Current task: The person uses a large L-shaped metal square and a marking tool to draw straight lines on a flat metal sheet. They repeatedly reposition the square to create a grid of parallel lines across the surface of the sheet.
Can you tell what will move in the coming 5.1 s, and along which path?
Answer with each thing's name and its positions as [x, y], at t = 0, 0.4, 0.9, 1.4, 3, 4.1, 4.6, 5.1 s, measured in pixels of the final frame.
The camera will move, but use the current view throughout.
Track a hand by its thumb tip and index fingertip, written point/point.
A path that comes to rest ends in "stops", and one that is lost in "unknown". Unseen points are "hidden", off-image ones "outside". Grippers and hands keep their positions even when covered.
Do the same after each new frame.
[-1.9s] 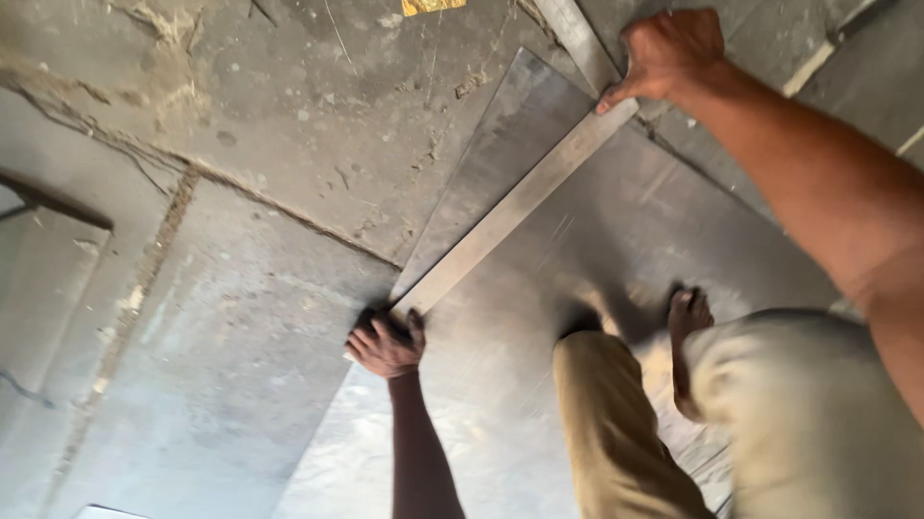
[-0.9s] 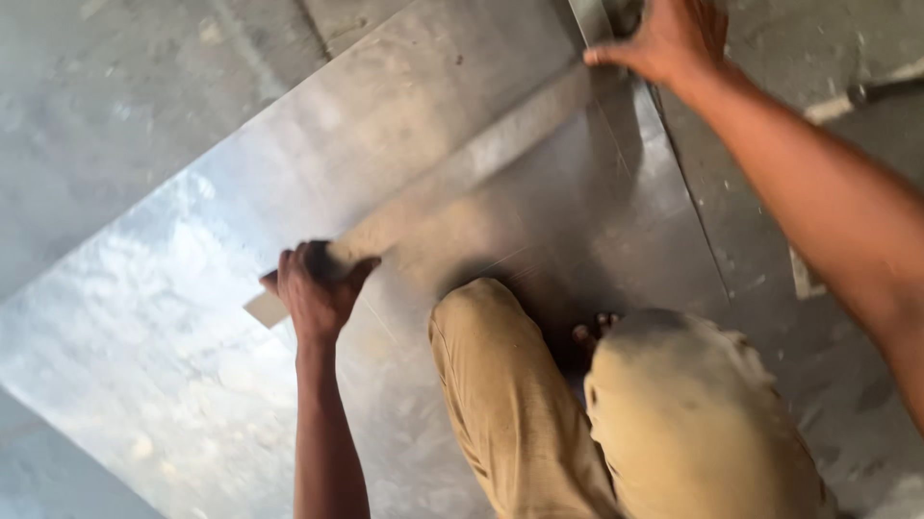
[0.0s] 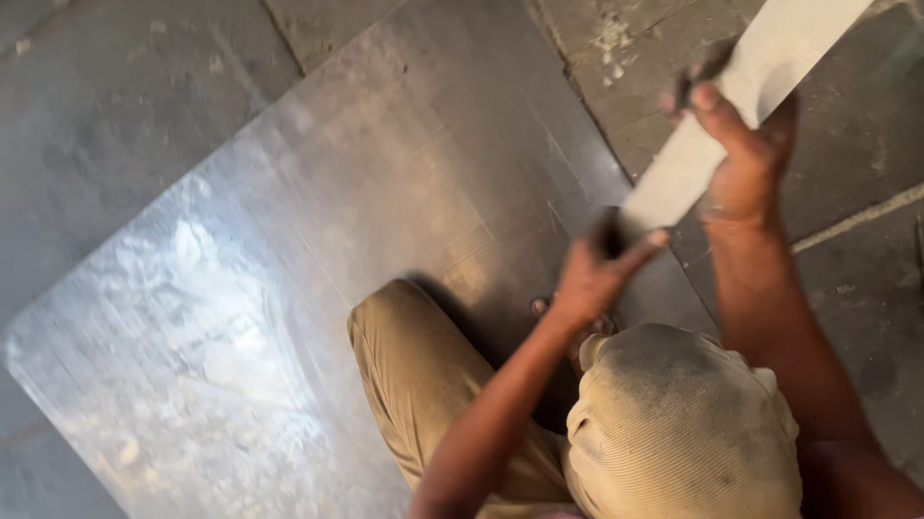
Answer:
L-shaped metal square: [765, 65] [655, 132] [653, 101] [479, 32] [403, 109] hidden [373, 102] [140, 81]
left hand: [653, 245]/[604, 216] [524, 259]/[505, 234] [445, 277]/[429, 267] [454, 166]/[410, 154] [357, 129]/[316, 102] unknown
right hand: [696, 110]/[693, 92] [691, 198]/[745, 196] [639, 153]/[653, 169] outside/[603, 14] unknown

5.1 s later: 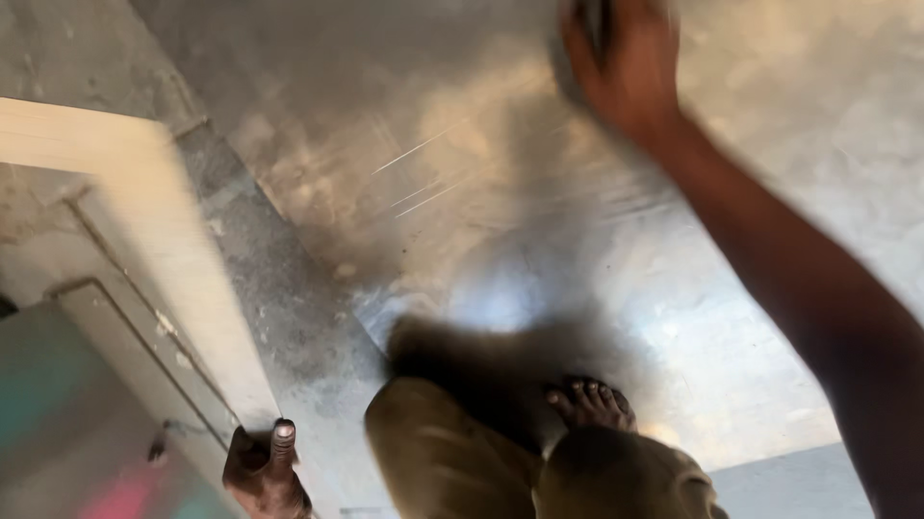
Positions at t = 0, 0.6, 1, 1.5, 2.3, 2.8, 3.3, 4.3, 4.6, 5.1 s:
L-shaped metal square: [195, 310] [365, 312] [428, 291] [435, 247] [445, 243] [441, 244] [441, 242] [409, 268] [414, 267] [415, 258]
small dark marking tool: hidden [705, 447] [683, 403] [670, 265] [651, 221] [612, 218] [573, 223] [573, 281] [584, 284] [613, 249]
left hand: [289, 420]/[284, 431] [342, 381]/[299, 366] [377, 349]/[349, 322] [378, 299]/[352, 272] [382, 303]/[354, 273] [382, 302]/[358, 274] [381, 300]/[357, 276] [347, 329]/[324, 293] stops

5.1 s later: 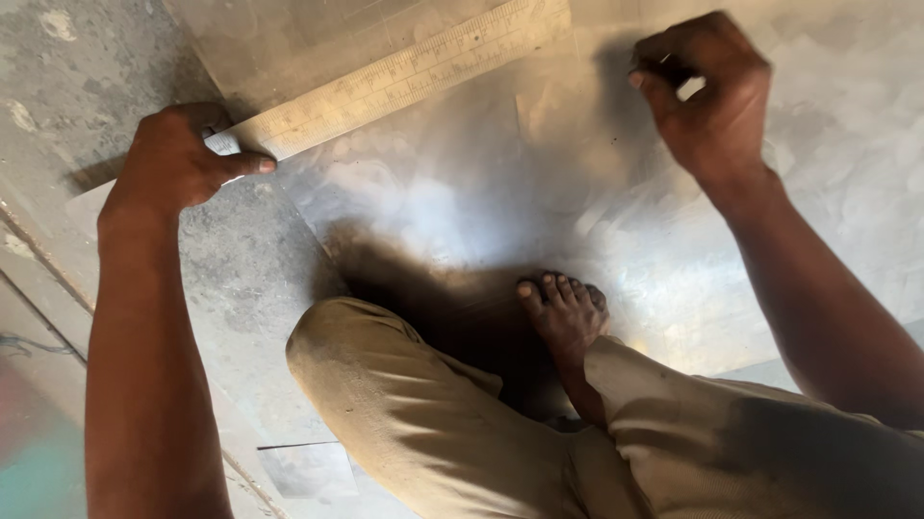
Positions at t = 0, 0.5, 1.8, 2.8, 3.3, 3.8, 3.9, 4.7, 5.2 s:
small dark marking tool: [641, 65] [586, 95] [442, 96] [428, 103] [459, 196] [451, 217] [451, 215] [454, 205] [441, 208]
right hand: [641, 67]/[646, 58] [585, 107]/[588, 90] [456, 118]/[460, 112] [440, 112]/[435, 106] [467, 209]/[465, 199] [461, 233]/[450, 224] [461, 232]/[451, 223] [472, 222]/[447, 211] [473, 216]/[438, 207]

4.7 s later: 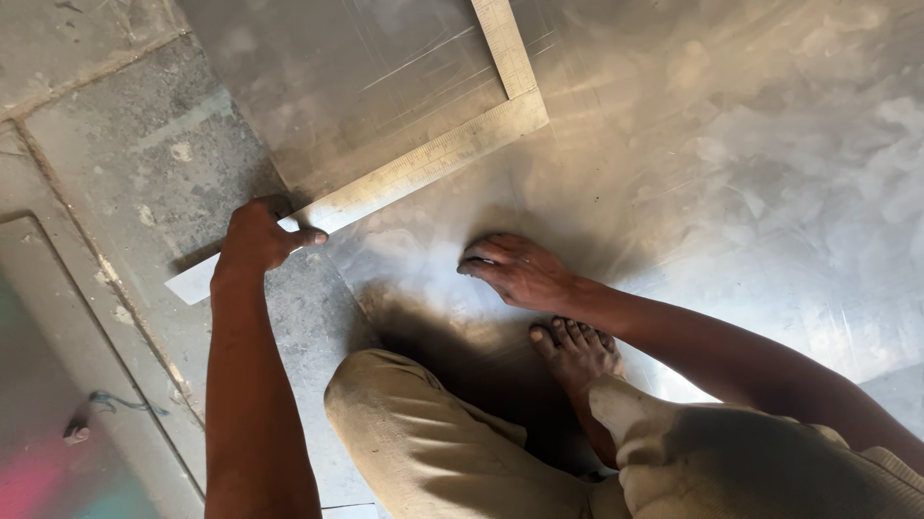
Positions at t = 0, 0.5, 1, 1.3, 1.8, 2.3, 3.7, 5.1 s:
L-shaped metal square: [393, 180] [393, 182] [394, 180] [396, 179] [398, 178] [397, 182] [359, 203] [332, 245]
small dark marking tool: [468, 264] [457, 267] [461, 257] [461, 260] [461, 260] [458, 260] [462, 260] [527, 238]
left hand: [324, 244]/[291, 212] [322, 245]/[292, 217] [323, 246]/[293, 215] [322, 246]/[291, 210] [322, 246]/[288, 210] [322, 247]/[291, 212] [320, 241]/[290, 209] [326, 267]/[294, 240]
right hand: [485, 277]/[462, 269] [485, 272]/[454, 266] [477, 269]/[463, 261] [478, 271]/[462, 261] [480, 270]/[465, 263] [478, 270]/[462, 262] [476, 270]/[465, 264] [539, 245]/[526, 238]

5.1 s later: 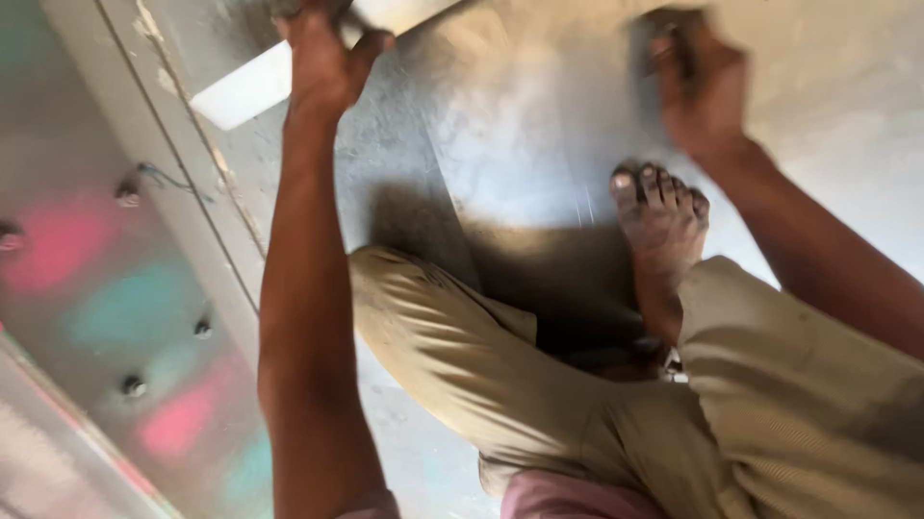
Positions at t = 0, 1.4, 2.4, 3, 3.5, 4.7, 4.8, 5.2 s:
L-shaped metal square: [404, 10] [423, 207] [432, 199] [431, 193] [417, 186] [492, 85] [483, 96] [488, 105]
small dark marking tool: [657, 32] [840, 76] [843, 78] [852, 83] hidden [789, 172] [795, 151] [781, 84]
left hand: [393, 38]/outside [363, 241]/[338, 214] [363, 233]/[341, 211] [363, 229]/[339, 208] [364, 245]/[334, 224] [432, 156]/[384, 126] [435, 153]/[386, 123] [443, 155]/[402, 129]
right hand: [670, 43]/[655, 32] [807, 122]/[833, 79] [805, 108]/[844, 67] [802, 124]/[830, 83] [800, 124]/[801, 111] [793, 189]/[791, 172] [799, 170]/[794, 150] [771, 111]/[775, 86]

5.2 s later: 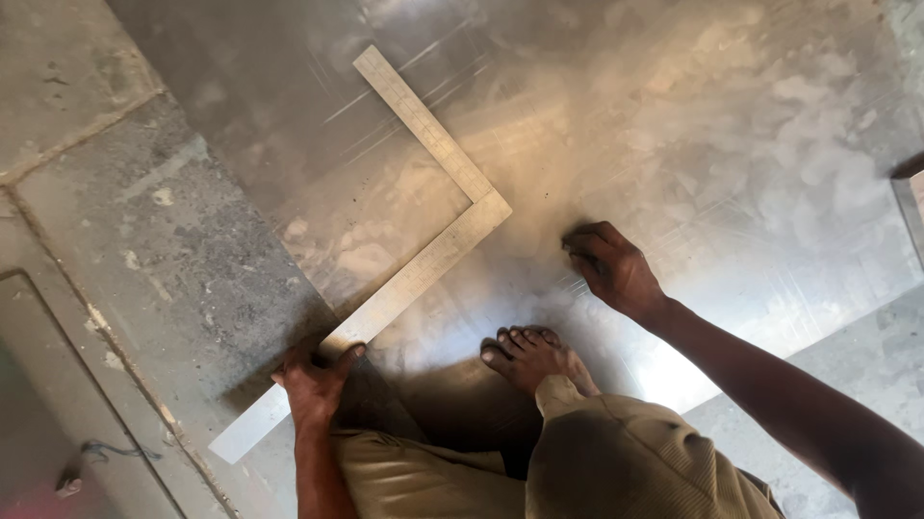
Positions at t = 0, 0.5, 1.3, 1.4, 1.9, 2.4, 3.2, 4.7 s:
L-shaped metal square: [390, 298] [401, 291] [338, 265] [327, 242] [377, 189] [389, 183] [363, 202] [359, 201]
small dark marking tool: [570, 242] [572, 246] [563, 250] [556, 242] [523, 176] [470, 176] [474, 204] [396, 205]
left hand: [362, 350]/[324, 338] [368, 350]/[331, 336] [300, 321]/[259, 304] [288, 305]/[248, 291] [330, 238]/[303, 214] [336, 236]/[305, 213] [310, 257]/[285, 229] [311, 256]/[279, 227]
right hand: [574, 259]/[567, 245] [576, 260]/[571, 246] [568, 257]/[563, 247] [562, 252]/[556, 237] [530, 185]/[522, 172] [480, 182]/[471, 170] [485, 210]/[471, 202] [404, 214]/[399, 199]

